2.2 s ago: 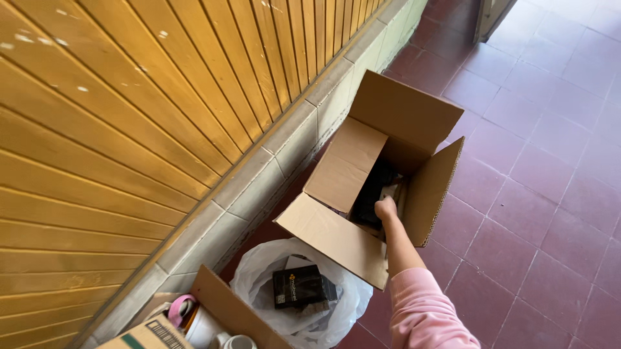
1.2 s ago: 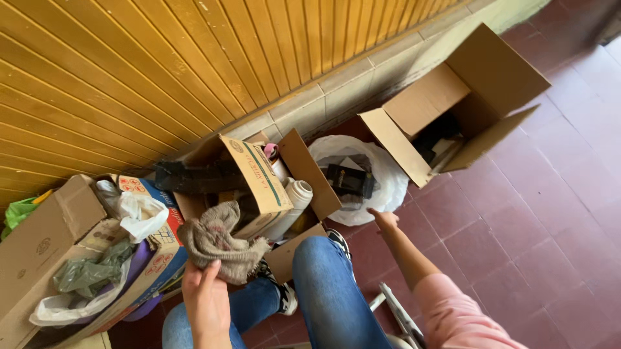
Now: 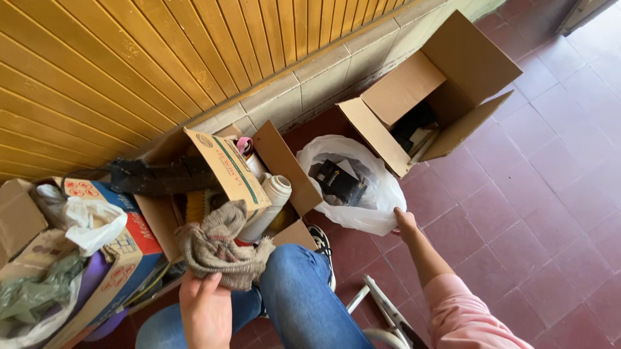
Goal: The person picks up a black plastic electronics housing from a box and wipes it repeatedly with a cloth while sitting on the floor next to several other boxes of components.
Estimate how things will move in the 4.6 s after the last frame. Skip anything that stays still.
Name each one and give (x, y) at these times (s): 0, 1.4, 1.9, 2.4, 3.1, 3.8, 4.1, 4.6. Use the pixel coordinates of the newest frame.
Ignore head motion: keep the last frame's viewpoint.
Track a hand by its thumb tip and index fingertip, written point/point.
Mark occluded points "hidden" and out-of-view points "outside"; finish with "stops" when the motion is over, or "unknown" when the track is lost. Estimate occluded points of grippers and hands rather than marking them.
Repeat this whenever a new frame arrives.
grey-brown woven cloth: (225, 247) (210, 243) (206, 245) (207, 245) (226, 260) (224, 262) (223, 262) (217, 244)
white plastic bag with packaging: (351, 184) (353, 207) stops
plain open cardboard box: (427, 102) (430, 96) (400, 108) (355, 118) (359, 126) (350, 117) (350, 122) (350, 124)
left hand: (220, 272)/(207, 236) (206, 266)/(191, 234) (202, 266)/(190, 236) (205, 265)/(196, 236) (229, 280)/(216, 259) unknown
right hand: (394, 207)/(397, 211) (392, 154)/(388, 140) (359, 158)/(352, 143) (302, 169)/(313, 153) (341, 128)/(340, 139) (311, 93)/(313, 76) (320, 98)/(311, 75) (334, 111)/(329, 104)

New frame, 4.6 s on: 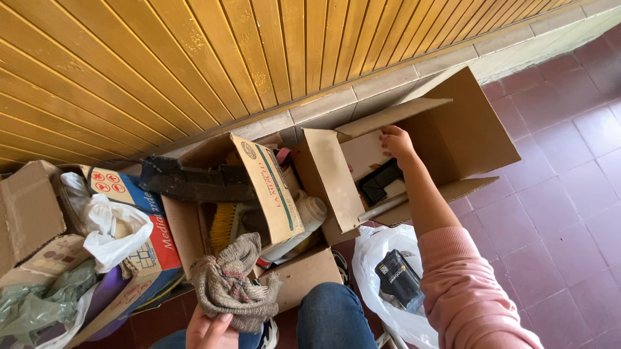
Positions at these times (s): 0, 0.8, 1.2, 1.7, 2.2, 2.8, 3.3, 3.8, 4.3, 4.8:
grey-brown woven cloth: (234, 284) (301, 188) (345, 132) (342, 125) (338, 122) (340, 118) (332, 127) (327, 144) (362, 158) (365, 217)
wooden stick handle: (382, 207) (382, 207) (382, 207) (377, 214) (387, 158) (371, 129) (362, 128) (365, 135) stops
left hand: (229, 315)/(219, 275) (305, 194)/(301, 174) (349, 133)/(342, 125) (346, 124)/(342, 118) (347, 124)/(342, 113) (347, 120)/(340, 107) (335, 124)/(330, 120) (333, 142)/(328, 140) (361, 145)/(364, 146) (343, 206)/(335, 202)
right hand: (384, 139)/(378, 129) (383, 131)/(383, 110) (377, 130)/(378, 104) (382, 209)/(375, 208) (389, 169)/(389, 162) (367, 125)/(375, 122) (354, 123)/(362, 120) (362, 136)/(380, 119) (415, 148)/(407, 136) (393, 189)/(400, 202)

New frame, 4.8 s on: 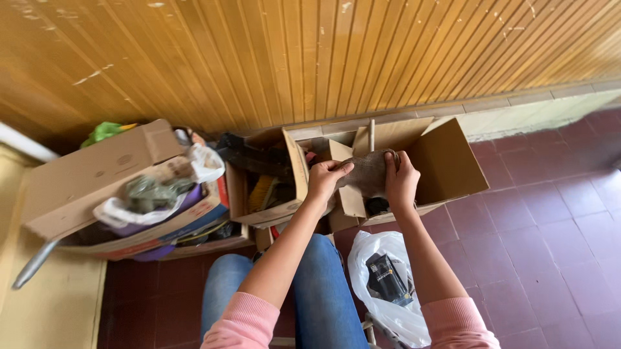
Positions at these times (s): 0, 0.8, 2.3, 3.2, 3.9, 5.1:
grey-brown woven cloth: (367, 173) (281, 220) (297, 184) (276, 198) (263, 230) (309, 214)
left hand: (354, 164)/(349, 165) (269, 200)/(283, 199) (262, 193)/(258, 171) (250, 165)/(253, 169) (272, 181)/(268, 194) (304, 202)/(304, 198)
right hand: (385, 152)/(389, 163) (293, 199)/(298, 210) (316, 164)/(318, 150) (325, 151)/(318, 168) (280, 204)/(288, 191) (312, 196)/(309, 193)

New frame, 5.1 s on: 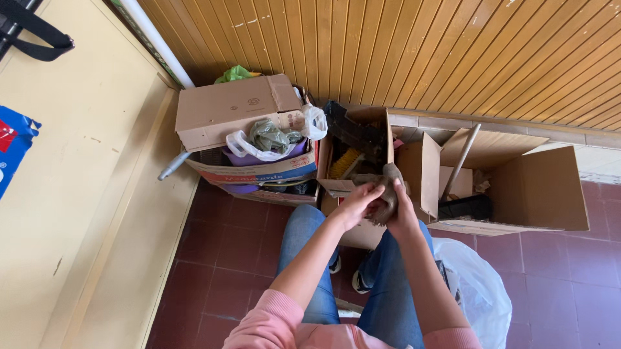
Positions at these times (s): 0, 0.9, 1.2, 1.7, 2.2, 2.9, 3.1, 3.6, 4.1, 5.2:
grey-brown woven cloth: (385, 194) (394, 215) (392, 214) (388, 215) (384, 210) (430, 99) (413, 66) (416, 63) (417, 60) (400, 63)
long black plastic housing: (353, 131) (357, 116) (357, 113) (361, 107) (370, 99) (397, 98) (402, 113) (367, 107) (378, 121) (395, 140)
left hand: (387, 181)/(384, 178) (327, 137)/(340, 136) (332, 139)/(340, 137) (350, 133)/(344, 134) (355, 124)/(348, 119) (366, 116)/(364, 93) (374, 122)/(370, 90) (356, 109)/(356, 83) (361, 111)/(362, 83) (372, 117)/(374, 95)
right hand: (395, 178)/(389, 175) (408, 195)/(398, 192) (406, 194)/(394, 191) (403, 196)/(390, 193) (400, 192)/(384, 190) (422, 101)/(443, 86) (402, 74)/(415, 57) (408, 78)/(416, 55) (409, 80)/(412, 48) (388, 74)/(404, 50)

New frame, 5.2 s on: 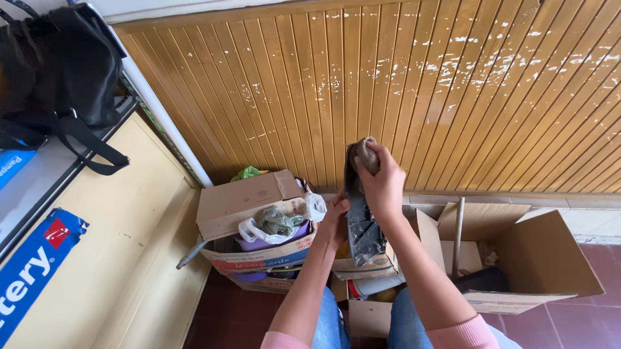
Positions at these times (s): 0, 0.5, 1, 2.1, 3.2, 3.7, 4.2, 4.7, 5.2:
grey-brown woven cloth: (367, 155) (356, 154) (346, 173) (360, 171) (368, 174) (351, 194) (363, 183) (343, 196) (346, 203)
long black plastic housing: (360, 206) (354, 205) (356, 205) (357, 197) (351, 190) (357, 179) (346, 183) stops
left hand: (355, 195)/(356, 179) (341, 191)/(350, 183) (340, 191)/(346, 183) (348, 189)/(348, 169) (340, 184)/(346, 178) (347, 185)/(352, 181) (340, 182)/(351, 168) (335, 185)/(342, 173) (334, 183)/(343, 175)
right hand: (360, 163)/(368, 146) (349, 169)/(351, 149) (350, 186)/(341, 168) (357, 180)/(351, 167) (370, 186)/(360, 174) (347, 209)/(344, 192) (362, 202)/(359, 178) (349, 213)/(343, 201) (347, 213)/(341, 205)

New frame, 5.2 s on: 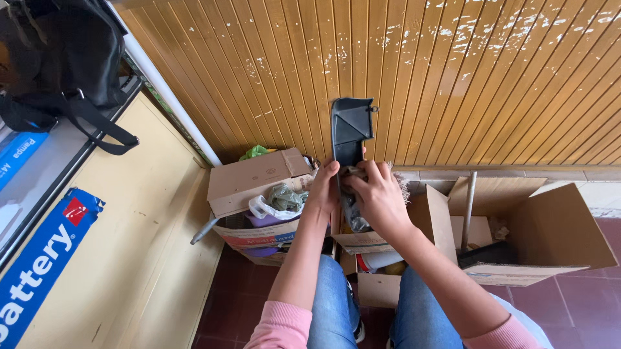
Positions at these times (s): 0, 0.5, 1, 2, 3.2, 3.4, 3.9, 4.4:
grey-brown woven cloth: (355, 179) (362, 170) (409, 196) (407, 204) (390, 187) (395, 179) (393, 177) (367, 160)
long black plastic housing: (350, 157) (360, 161) (363, 161) (347, 158) (350, 149) (347, 155) (362, 146) (348, 132)
left hand: (342, 158)/(351, 151) (351, 169)/(357, 162) (362, 166)/(365, 149) (348, 164)/(347, 142) (343, 163)/(359, 143) (334, 164)/(352, 143) (351, 161)/(361, 134) (338, 146)/(355, 121)
right hand: (356, 189)/(350, 181) (364, 193)/(353, 174) (372, 194)/(366, 190) (370, 195)/(363, 188) (376, 201)/(367, 196) (385, 195)/(374, 191) (391, 190)/(384, 183) (369, 182)/(366, 152)

